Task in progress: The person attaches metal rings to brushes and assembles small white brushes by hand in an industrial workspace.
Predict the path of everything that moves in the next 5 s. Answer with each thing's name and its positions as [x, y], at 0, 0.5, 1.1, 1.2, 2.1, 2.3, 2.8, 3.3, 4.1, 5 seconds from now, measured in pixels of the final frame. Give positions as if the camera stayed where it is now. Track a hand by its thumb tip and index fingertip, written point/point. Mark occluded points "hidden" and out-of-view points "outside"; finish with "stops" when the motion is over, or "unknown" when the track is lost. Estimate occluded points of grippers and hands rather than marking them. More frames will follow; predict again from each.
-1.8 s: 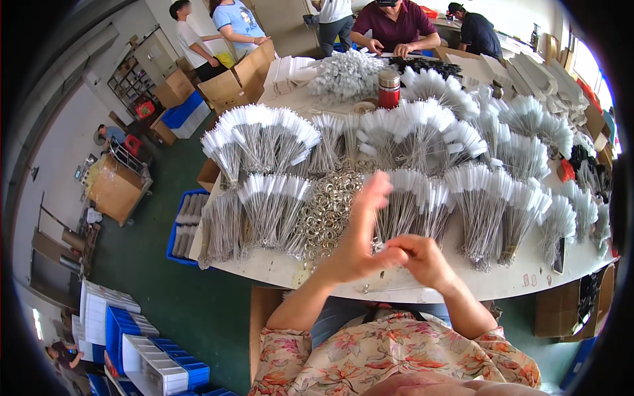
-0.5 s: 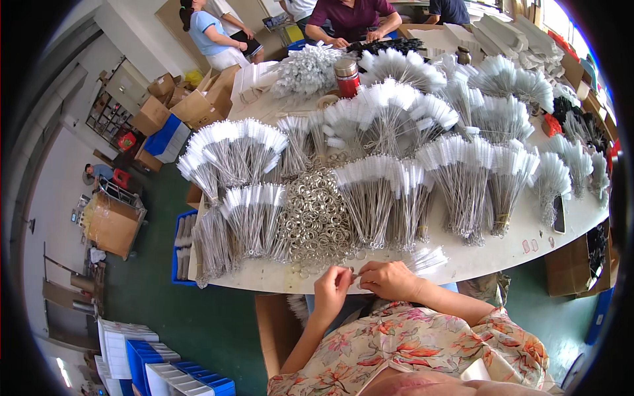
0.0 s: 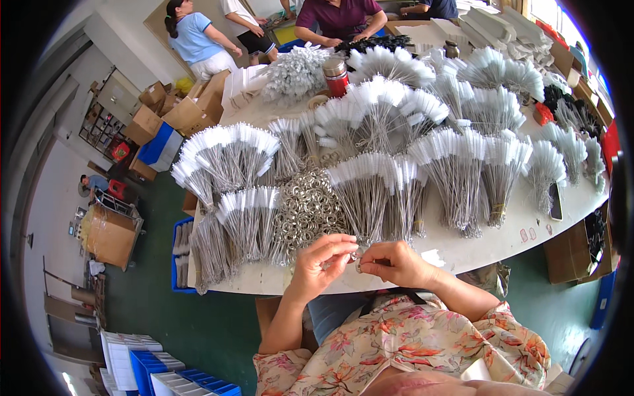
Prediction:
metal split ring: [354, 255] [337, 235] [322, 233] [321, 233] [308, 247] [293, 248] hidden hidden hidden hidden
bunch of white wire brushes: [426, 259] [348, 238] [332, 242] [330, 245] [317, 253] [308, 276] [274, 348] hidden hidden hidden
bunch of white wire brushes: hidden hidden hidden hidden hidden hidden hidden hidden [328, 142] [320, 102]
white wire brush: hidden hidden hidden hidden hidden hidden hidden hidden [214, 129] [239, 119]
left hand: [346, 256]/[354, 247] [329, 244]/[327, 217] [317, 236]/[317, 212] [315, 235]/[317, 213] [302, 243]/[308, 241] [278, 243]/[291, 241] [293, 315]/[296, 318] [253, 302]/[252, 300] [227, 141]/[227, 143] [258, 132]/[253, 128]
right hand: [366, 270]/[364, 267] [354, 230]/[347, 235] [333, 233]/[332, 233] [333, 239]/[332, 237] [323, 251]/[321, 249] [303, 265]/[301, 258] [357, 280]/[357, 279] [360, 252]/[358, 252] [337, 146]/[338, 142] [326, 111]/[326, 112]

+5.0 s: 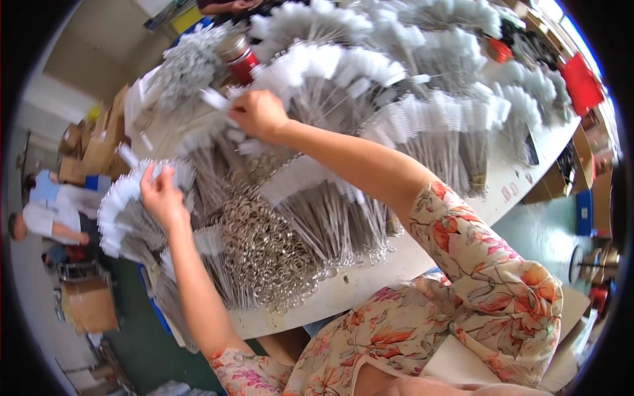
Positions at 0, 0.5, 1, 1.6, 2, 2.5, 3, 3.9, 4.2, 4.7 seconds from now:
metal split ring: hidden hidden hidden hidden hidden hidden [374, 287] [309, 273] [311, 292] [301, 287]
bunch of white wire brushes: [222, 103] [316, 58] outside [422, 14] [288, 279] [384, 229] [370, 248] [345, 280] [397, 251] [312, 296]
white wire brush: [135, 165] [171, 278] [198, 282] [226, 300] [257, 316] hidden hidden hidden hidden hidden
left hand: [162, 171]/[156, 167] [184, 289]/[190, 279] [215, 296]/[225, 287] [247, 286]/[258, 277] [304, 275]/[299, 273] [362, 285]/[359, 281] [373, 304]/[368, 299] [299, 280]/[299, 275] [312, 314]/[303, 301] [302, 313]/[290, 305]
right hand: [234, 112]/[235, 112] [374, 44]/[377, 39] [411, 14]/[415, 10] [433, 11]/[424, 23] [329, 273]/[309, 253] [386, 248]/[382, 252] [377, 297]/[380, 301] [327, 299]/[319, 296] [338, 317]/[326, 317] [312, 315]/[307, 313]

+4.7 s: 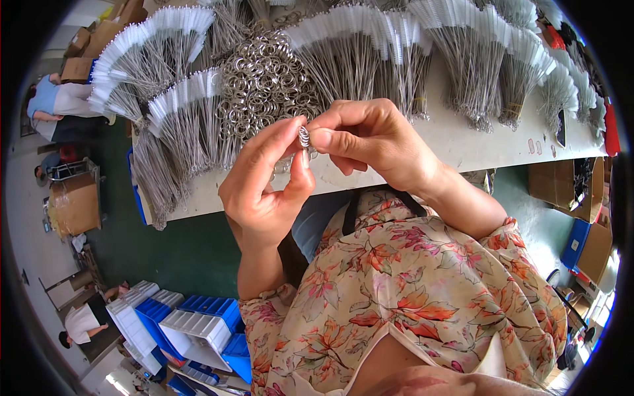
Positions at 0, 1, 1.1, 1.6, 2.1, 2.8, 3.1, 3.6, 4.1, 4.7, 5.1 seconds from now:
metal split ring: [303, 137] [335, 184] [335, 184] [335, 184] [335, 184] [335, 184] [335, 184] [335, 184] [334, 180] [333, 177] [333, 174]
bunch of white wire brushes: [315, 147] [387, 159] stops
small bunch of white wire brushes: hidden hidden hidden [512, 3] [515, 39] [560, 78] [572, 57] [368, 54] [414, 128] [435, 179] [462, 158]
thin white wire brushes: hidden hidden hidden [152, 142] [138, 158] [124, 177] [127, 147] [324, 38] hidden hidden hidden
left hand: [300, 150]/[290, 122] [186, 124]/[181, 128] [185, 122]/[181, 126] [153, 149]/[153, 143] [153, 173]/[153, 178] [133, 183]/[135, 178] [141, 163]/[151, 153] [384, 84]/[380, 69] [367, 131]/[348, 102] [383, 184]/[369, 161] [334, 177]/[329, 178]
right hand: [317, 139]/[309, 144] [393, 96]/[397, 92] [395, 73]/[403, 67] [490, 7]/[480, 4] [480, 46]/[483, 45] [551, 76]/[552, 78] [566, 63]/[565, 63] [392, 91]/[368, 64] [400, 67]/[384, 74] [409, 161]/[407, 165] [411, 172]/[408, 169]

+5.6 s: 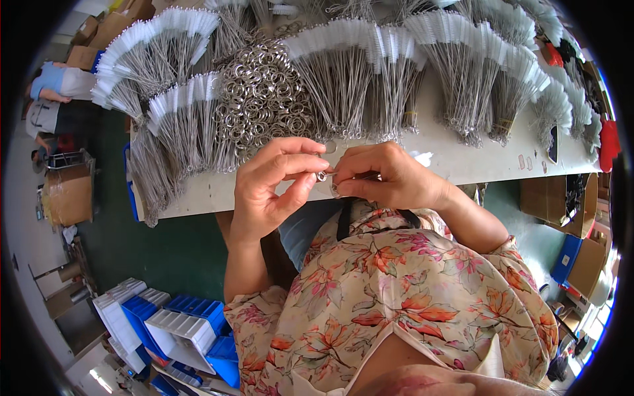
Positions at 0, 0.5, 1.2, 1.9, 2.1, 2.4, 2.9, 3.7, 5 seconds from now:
metal split ring: [322, 175] [326, 149] [307, 158] [256, 170] [227, 173] [168, 200] hidden hidden hidden
bunch of white wire brushes: [381, 166] [337, 162] [327, 174] [278, 183] [245, 185] [196, 226] [269, 251] hidden hidden
small bunch of white wire brushes: [347, 190] [337, 159] [334, 174] [271, 191] [236, 196] [191, 233] [267, 252] hidden hidden
left hand: [311, 171]/[321, 162] [317, 158]/[315, 128] [306, 150]/[305, 144] [240, 166]/[252, 161] [194, 176]/[212, 167] [150, 212]/[158, 199] [277, 219]/[276, 220] [137, 197]/[137, 192] [218, 34]/[210, 43]
right hand: [345, 191]/[341, 187] [340, 147]/[331, 150] [348, 167]/[338, 158] [285, 185]/[277, 176] [247, 193]/[241, 180] [269, 189]/[264, 183] [310, 203]/[307, 200] [304, 138]/[300, 135] outside

